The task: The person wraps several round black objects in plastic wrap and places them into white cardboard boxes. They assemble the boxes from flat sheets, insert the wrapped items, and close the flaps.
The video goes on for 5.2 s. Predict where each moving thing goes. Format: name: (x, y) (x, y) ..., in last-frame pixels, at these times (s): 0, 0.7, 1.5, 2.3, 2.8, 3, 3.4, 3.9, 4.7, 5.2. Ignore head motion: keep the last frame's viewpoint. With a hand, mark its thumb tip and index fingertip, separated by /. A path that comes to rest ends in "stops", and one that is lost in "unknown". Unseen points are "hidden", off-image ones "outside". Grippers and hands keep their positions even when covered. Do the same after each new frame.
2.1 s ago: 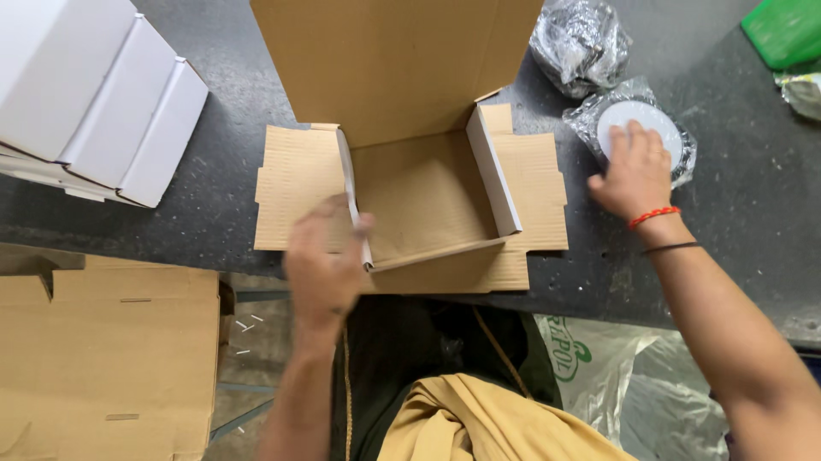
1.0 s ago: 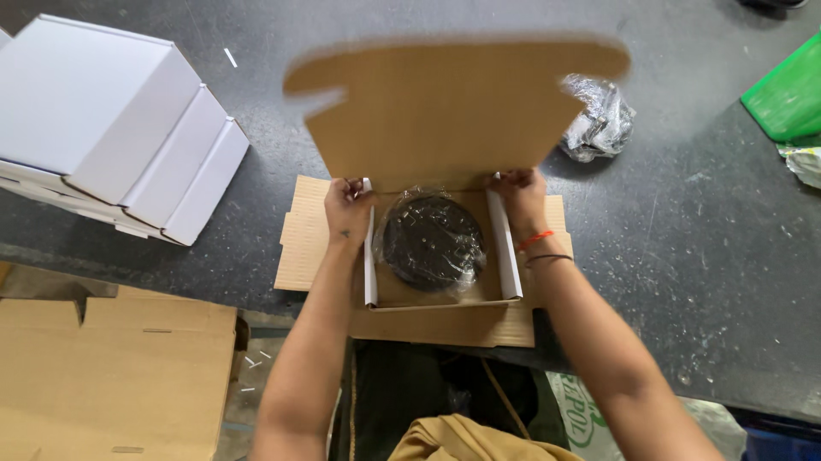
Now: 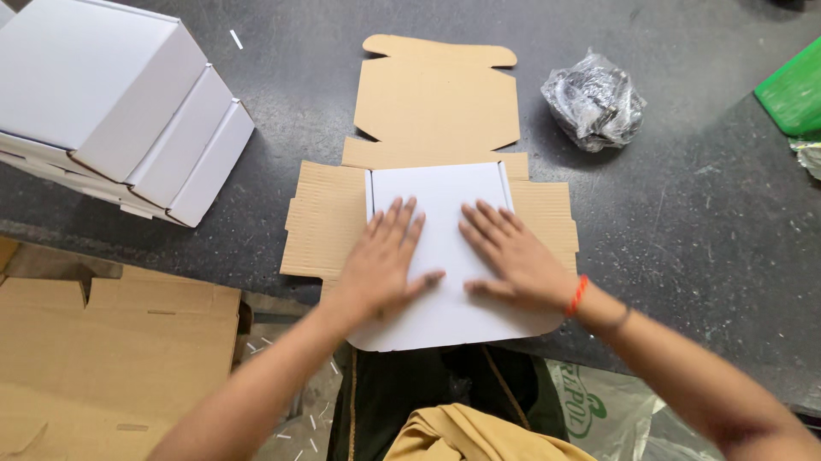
white cardboard box: (443, 250) (450, 240) (444, 142) (450, 163) (384, 22) (97, 16) (38, 39) (57, 58) stops
white cardboard box: (436, 141) (436, 141) (436, 141) (436, 141) (436, 141) (436, 141) (436, 141) (436, 203) (437, 194) (428, 186)
left hand: (440, 269)/(417, 211) (382, 300)/(363, 281) (391, 121)/(357, 53) (410, 188)/(390, 165) (264, 91)/(308, 53) (69, 57)/(94, 3) (112, 82)/(121, 64) (302, 229)/(263, 204) (410, 258)/(394, 211) (391, 267)/(365, 225)
right hand: (465, 283)/(460, 218) (540, 307)/(536, 283) (537, 112)/(569, 142) (528, 176)/(518, 146) (623, 226)/(607, 226) (618, 228)/(600, 230) (609, 235)/(592, 238) (566, 269)/(582, 252) (497, 236)/(502, 193) (449, 297)/(451, 290)

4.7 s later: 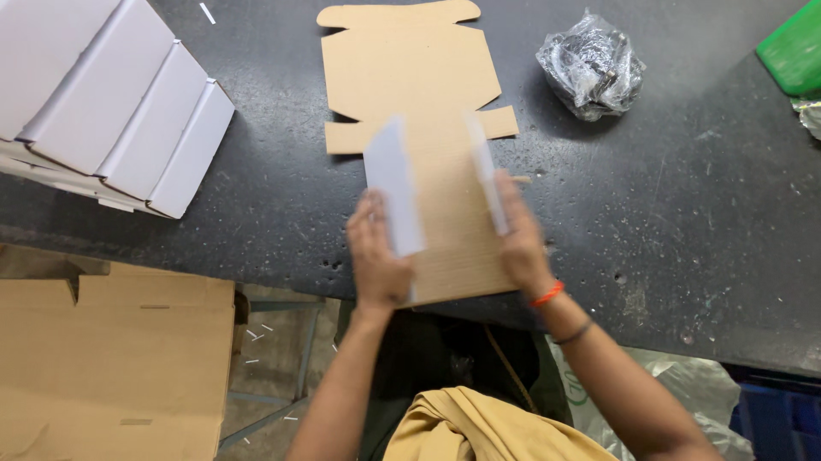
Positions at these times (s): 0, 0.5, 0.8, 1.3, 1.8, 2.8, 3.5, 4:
white cardboard box: (430, 173) (417, 170) (415, 186) (423, 199) (452, 177) (461, 188) (450, 188) (438, 182)
left hand: (404, 241)/(386, 194) (384, 253)/(355, 209) (368, 278)/(352, 240) (365, 282)/(355, 250) (373, 264)/(384, 206) (506, 305)/(469, 291) (529, 294)/(489, 273) (542, 265)/(493, 238)
right hand: (493, 214)/(497, 168) (446, 280)/(448, 272) (358, 157)/(357, 155) (369, 154)/(378, 158) (380, 205)/(380, 191) (521, 183)/(534, 176) (564, 160)/(549, 153) (480, 197)/(510, 157)

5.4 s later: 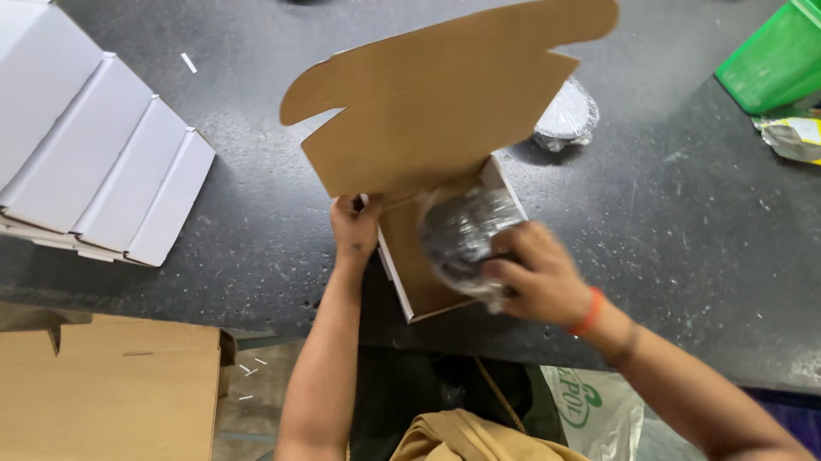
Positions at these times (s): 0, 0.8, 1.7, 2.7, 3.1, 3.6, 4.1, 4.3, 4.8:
white cardboard box: (436, 205) (459, 236) (461, 262) (459, 252) (456, 220) (451, 148) stops
plastic-wrapped round black light: (470, 239) (450, 258) hidden hidden hidden hidden hidden hidden hidden
left hand: (379, 197)/(373, 184) (373, 191)/(367, 187) (448, 242)/(432, 198) (417, 351)/(371, 294) (371, 248)/(354, 260) (346, 123)/(337, 151) (339, 142)/(337, 158) (341, 139)/(337, 157) (333, 135)/(333, 161)
right hand: (485, 293)/(487, 270) (489, 165)/(481, 163) (495, 243)/(469, 214) (525, 344)/(555, 291) (572, 257)/(586, 276) (558, 88)/(562, 133) (559, 93)/(573, 124) (559, 91)/(581, 125) (558, 127)/(567, 148)

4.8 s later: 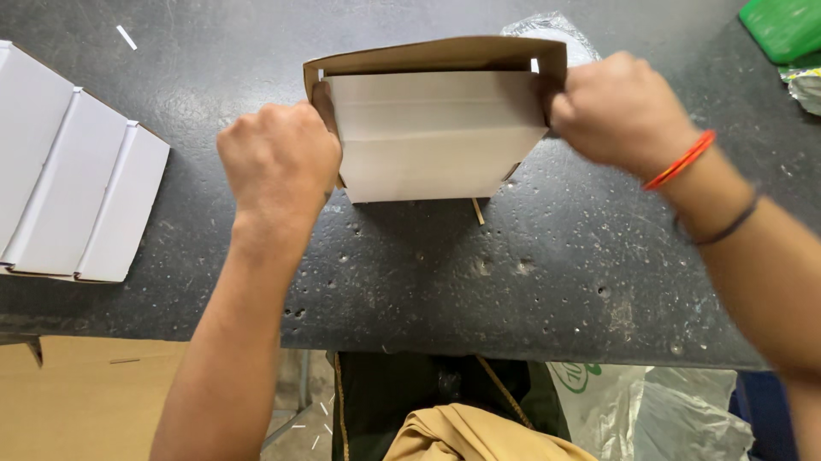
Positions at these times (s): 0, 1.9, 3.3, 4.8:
white cardboard box: (434, 125) outside outside hidden
left hand: (298, 119)/(302, 148) outside outside (325, 349)/(314, 324)
right hand: (557, 95)/(567, 119) (557, 183)/(547, 191) (548, 201)/(548, 208) (458, 382)/(451, 364)

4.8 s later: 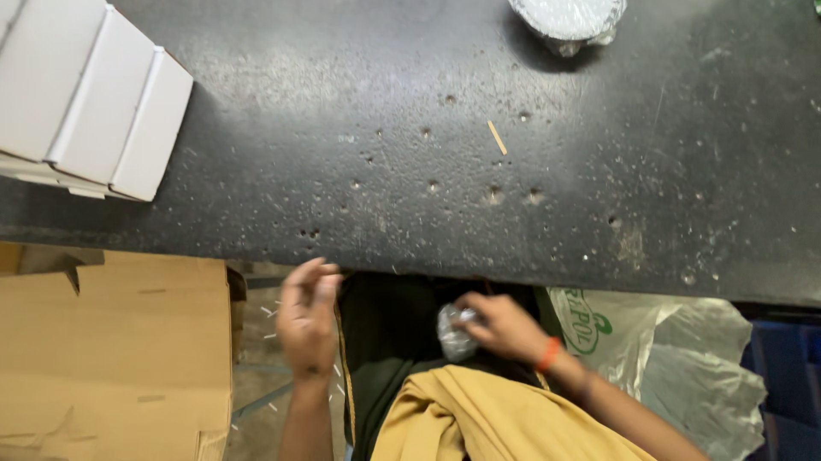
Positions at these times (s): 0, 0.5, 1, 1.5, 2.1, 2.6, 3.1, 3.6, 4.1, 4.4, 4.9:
clear plastic bag: (457, 330) (590, 206) (357, 213) (355, 212) (338, 97) (348, 81) (355, 81) (363, 103) (454, 157) (461, 140) (443, 85)
round black light with white face: outside outside outside outside outside outside outside (517, 114) (447, 204) (448, 185) (446, 57)
left hand: (332, 279)/(322, 257) (333, 208)/(335, 198) (346, 204)/(303, 169) (327, 189)/(287, 176) (409, 137)/(388, 95) (390, 110)/(385, 85) (398, 112)/(385, 76) (403, 103)/(409, 81) (509, 232)/(523, 205) (436, 220)/(418, 167) (407, 144)/(402, 145)
right hand: (463, 329)/(456, 312) (600, 204)/(615, 188) (516, 173)/(523, 162) (454, 212)/(441, 167) (434, 111)/(433, 95) outside outside (558, 164)/(566, 130) (467, 274)/(458, 236) (445, 250)/(450, 218) (433, 114)/(438, 67)

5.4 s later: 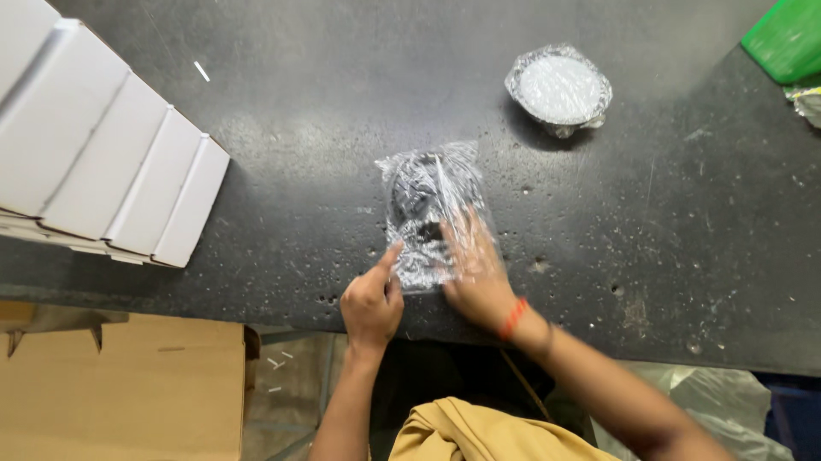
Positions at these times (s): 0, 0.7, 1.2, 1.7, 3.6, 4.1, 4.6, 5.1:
clear plastic bag: (434, 215) (448, 259) (481, 249) (485, 272) hidden hidden hidden (570, 75)
round black light with white face: (431, 195) (444, 253) (475, 260) (483, 270) hidden hidden hidden (570, 77)
flat brown cardboard sheet: (122, 393) (122, 393) (122, 393) (122, 393) (136, 405) (138, 405) outside (151, 353)
left hand: (392, 275)/(400, 246) (466, 295)/(486, 261) (486, 289)/(478, 236) (461, 280)/(490, 247) outside outside outside outside
right hand: (441, 275)/(444, 227) (470, 312)/(462, 299) (523, 250)/(510, 249) (494, 278)/(504, 245) unknown

